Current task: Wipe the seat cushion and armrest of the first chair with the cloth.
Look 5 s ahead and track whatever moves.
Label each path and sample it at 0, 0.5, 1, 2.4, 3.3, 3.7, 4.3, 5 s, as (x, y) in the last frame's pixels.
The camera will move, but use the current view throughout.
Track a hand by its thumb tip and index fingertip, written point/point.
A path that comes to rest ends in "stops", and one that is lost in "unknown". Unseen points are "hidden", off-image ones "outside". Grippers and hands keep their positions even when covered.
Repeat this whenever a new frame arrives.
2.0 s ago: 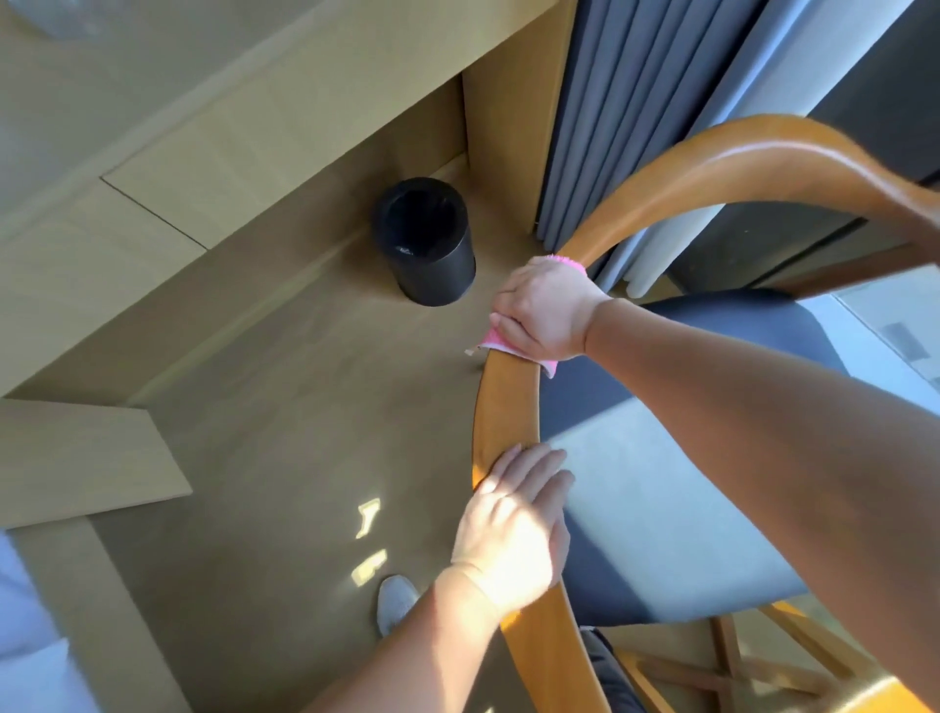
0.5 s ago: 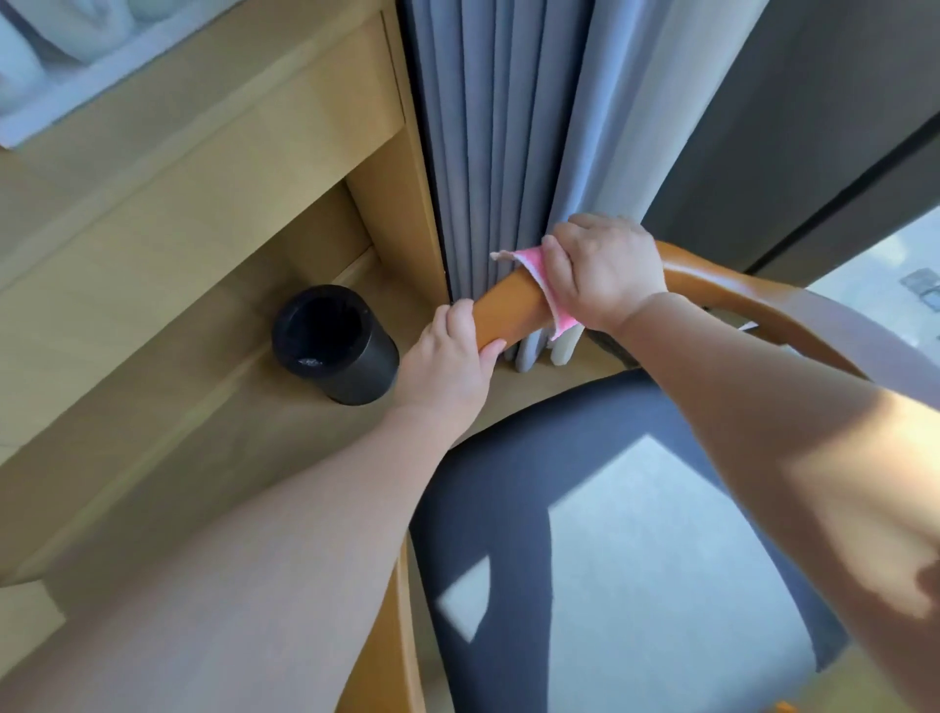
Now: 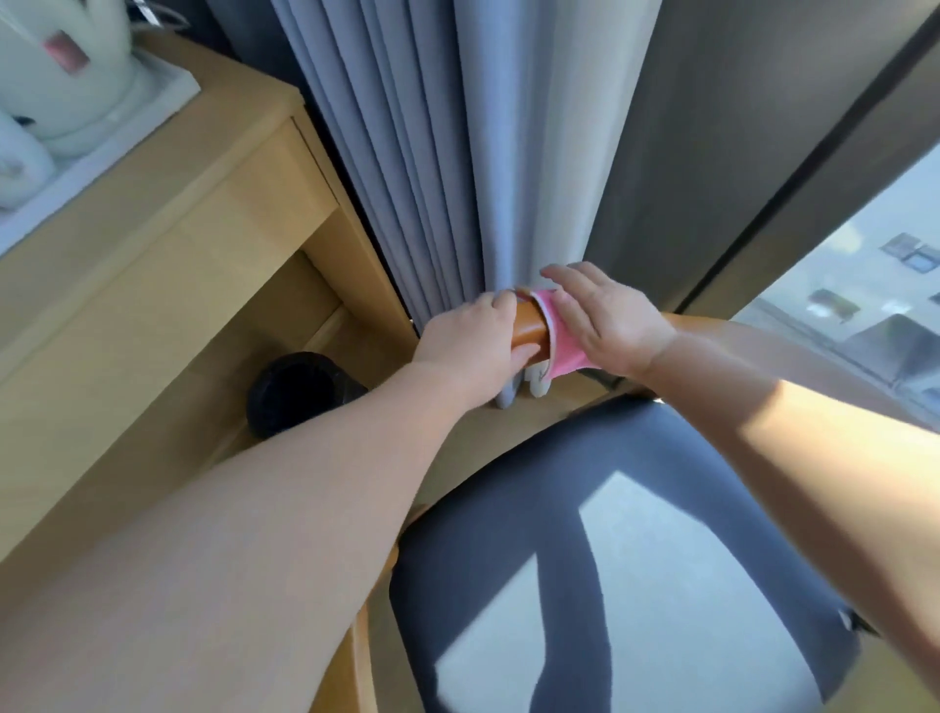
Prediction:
pink cleaning cloth: (564, 335) (631, 337) (765, 384) (829, 410) outside outside outside outside
left hand: (536, 335)/(510, 294) (550, 333)/(513, 307) (550, 335)/(512, 312) (720, 356)/(713, 319) (717, 354)/(707, 316) (694, 374)/(720, 302) (534, 482)/(500, 525) (356, 708)/(315, 634)
right hand: (558, 286)/(546, 271) (632, 298)/(645, 317) (746, 360)/(763, 313) (814, 392)/(859, 368) outside outside outside (659, 675)/(652, 668)

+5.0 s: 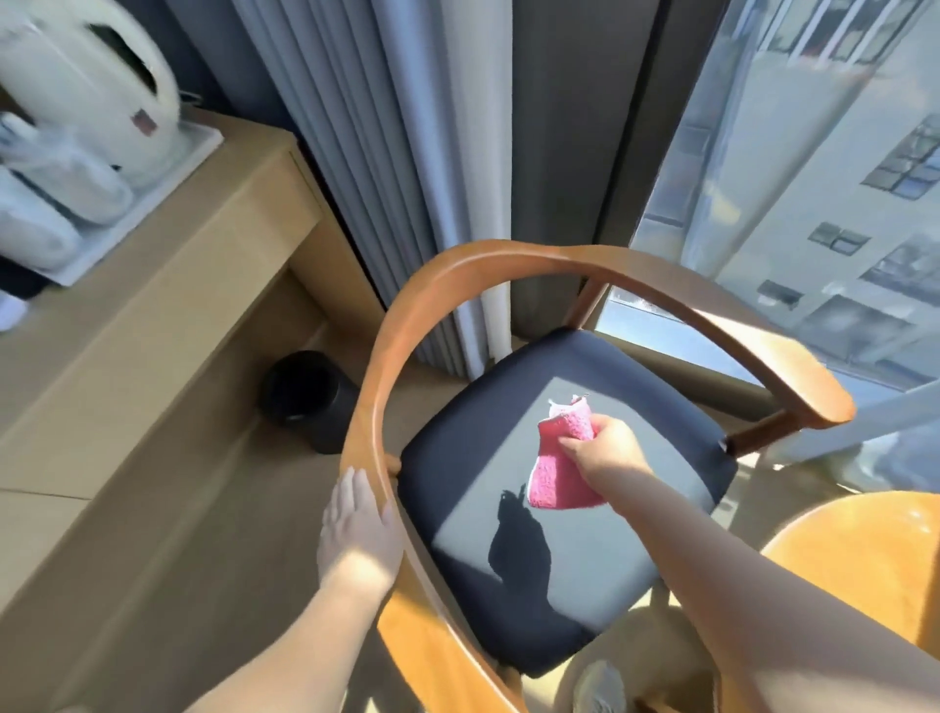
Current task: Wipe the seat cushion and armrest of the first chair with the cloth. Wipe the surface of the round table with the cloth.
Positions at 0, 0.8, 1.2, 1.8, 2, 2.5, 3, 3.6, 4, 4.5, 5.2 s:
pink cleaning cloth: (561, 459) (501, 266) (428, 313) (511, 265) (488, 273) (388, 378) (459, 489) outside hidden hidden hidden
left hand: (381, 494)/(348, 462) (376, 485)/(357, 451) (374, 487)/(353, 448) (373, 487)/(354, 447) (375, 486)/(354, 447) (373, 487)/(353, 448) (410, 502)/(408, 459) outside unknown
right hand: (563, 436)/(557, 431) (485, 272)/(506, 265) (408, 328)/(433, 306) (499, 268)/(524, 267) (470, 282)/(490, 271) (377, 391)/(381, 385) (476, 466)/(441, 451) outside unknown

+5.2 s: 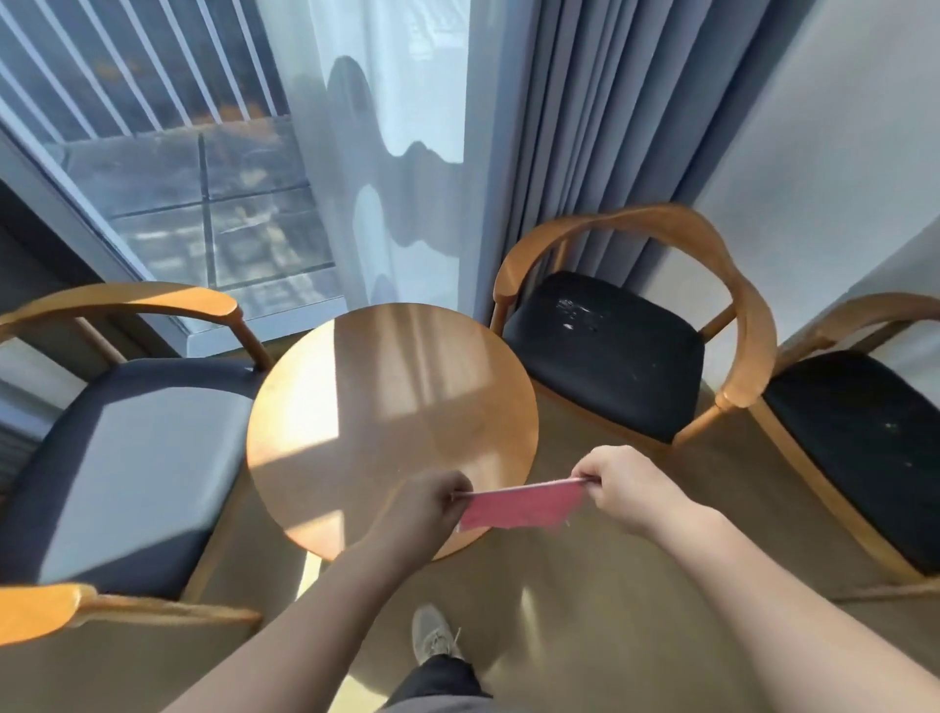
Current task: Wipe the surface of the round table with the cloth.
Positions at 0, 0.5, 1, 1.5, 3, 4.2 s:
pink cleaning cloth: (521, 506) (533, 454) (496, 428) (492, 440) (449, 414) (439, 445)
left hand: (466, 497)/(471, 499) (478, 439)/(484, 439) (456, 471)/(452, 461) (441, 516)/(419, 491) (404, 535)/(389, 510) (325, 566)/(326, 521)
right hand: (586, 482)/(571, 490) (574, 413)/(565, 422) (523, 422)/(510, 411) (460, 425)/(476, 401) (420, 429)/(412, 405) (411, 455)/(405, 434)

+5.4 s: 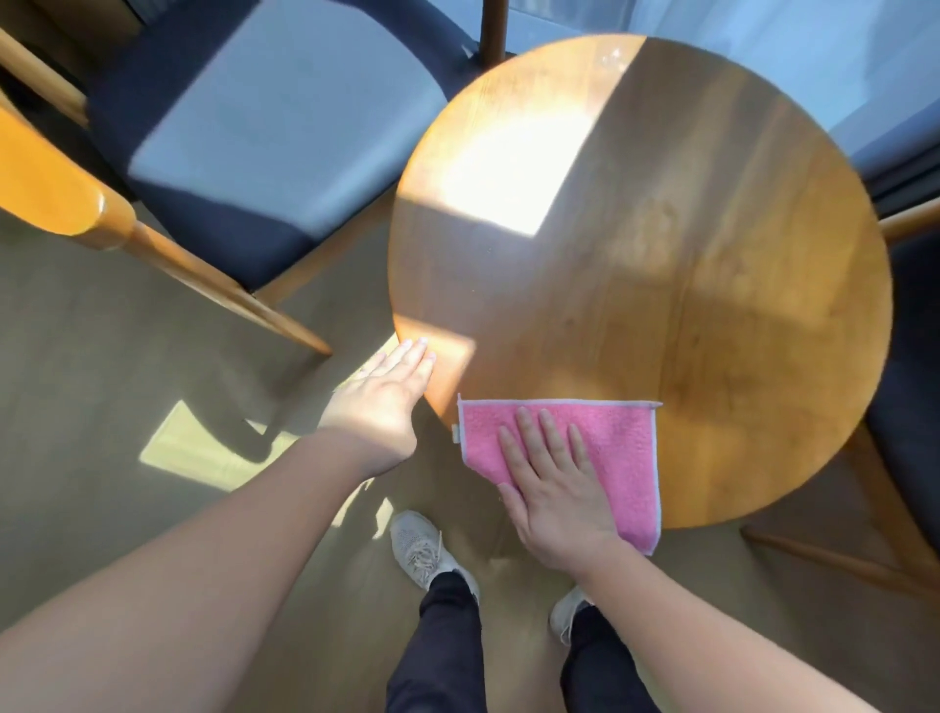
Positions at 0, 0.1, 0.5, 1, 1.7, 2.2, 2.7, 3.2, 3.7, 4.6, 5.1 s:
pink cleaning cloth: (566, 465) (564, 459) (573, 404) (585, 237) (512, 366) (485, 394) (459, 252) (511, 203) (574, 236) (587, 170) (685, 248)
left hand: (391, 407)/(433, 336) (382, 400)/(425, 332) (390, 379)/(430, 329) (388, 370)/(431, 324) (354, 399)/(389, 350) (331, 400)/(369, 353) (328, 378)/(351, 341) (433, 313)/(425, 271) (477, 255)/(463, 210) (482, 269)/(464, 232) (514, 246)/(492, 209)
right hand: (505, 484)/(511, 430) (503, 470)/(511, 420) (536, 383)/(580, 350) (547, 247)/(556, 194) (465, 381)/(474, 330) (436, 413)/(439, 369) (414, 250)/(407, 207) (475, 205)/(475, 162) (529, 227)/(530, 184) (551, 157)/(559, 121) (654, 226)/(665, 188)

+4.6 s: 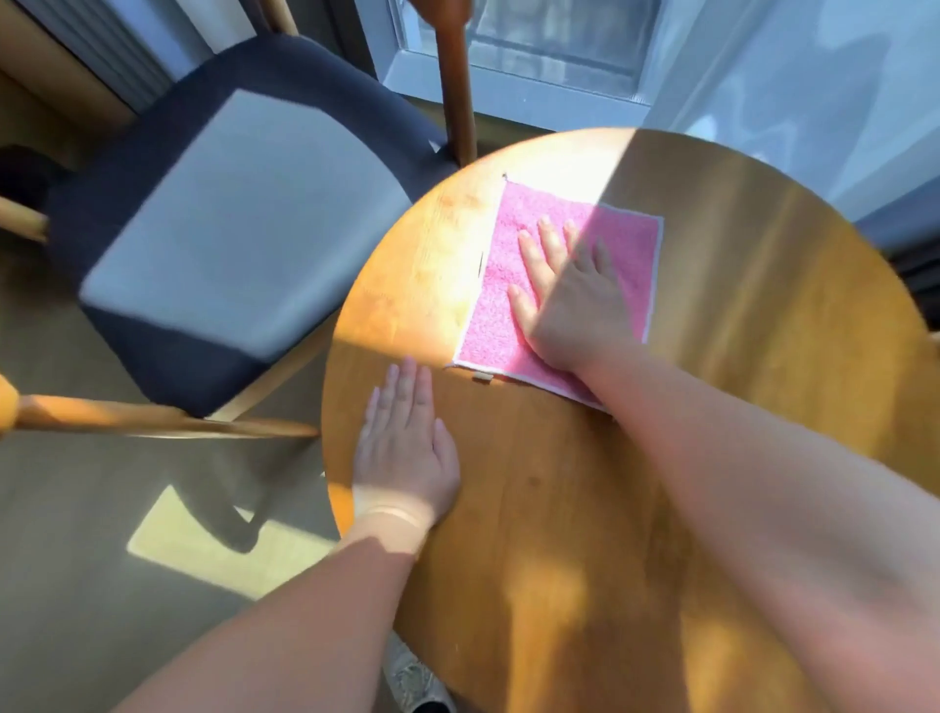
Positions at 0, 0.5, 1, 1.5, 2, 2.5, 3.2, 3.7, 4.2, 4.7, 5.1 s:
pink cleaning cloth: (561, 291) (683, 386) (560, 256) (517, 214) (678, 234) (810, 392) (741, 273) (702, 223) (843, 347) (881, 499) outside
left hand: (434, 420)/(417, 370) (468, 398)/(446, 347) (481, 392)/(463, 344) (481, 393)/(463, 347) (481, 389)/(462, 346) (494, 395)/(471, 353) (596, 373)/(568, 326) (596, 378)/(568, 334) (596, 375)/(572, 320) (595, 373)/(572, 319) (687, 438)/(694, 380)
right hand: (516, 282)/(527, 233) (642, 362)/(657, 309) (508, 250)/(513, 197) (471, 188)/(478, 144) (632, 210)/(666, 164) (762, 362)/(808, 319) (697, 254)/(729, 208) (664, 186)/(695, 144) (813, 304)/(865, 271) (896, 446)/outside outside

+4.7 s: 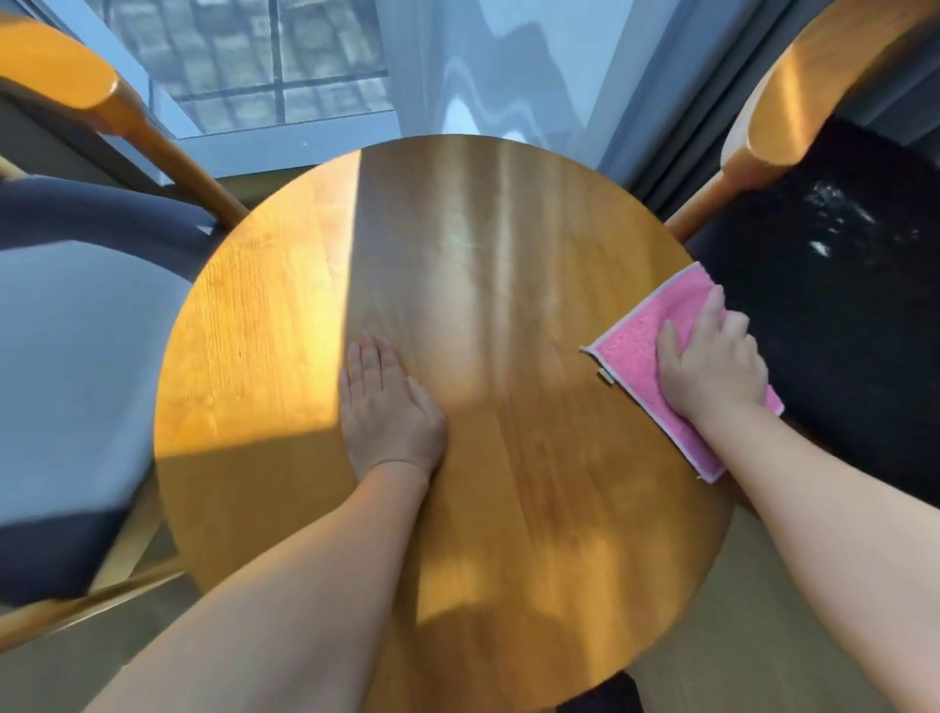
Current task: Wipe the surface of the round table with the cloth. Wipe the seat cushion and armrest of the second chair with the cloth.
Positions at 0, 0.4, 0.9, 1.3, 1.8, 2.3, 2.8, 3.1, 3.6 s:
pink cleaning cloth: (680, 368) (784, 484) hidden hidden hidden hidden outside outside outside
left hand: (406, 378)/(373, 339) (457, 410)/(451, 357) unknown
right hand: (667, 323)/(721, 290) (788, 393)/(777, 437) unknown

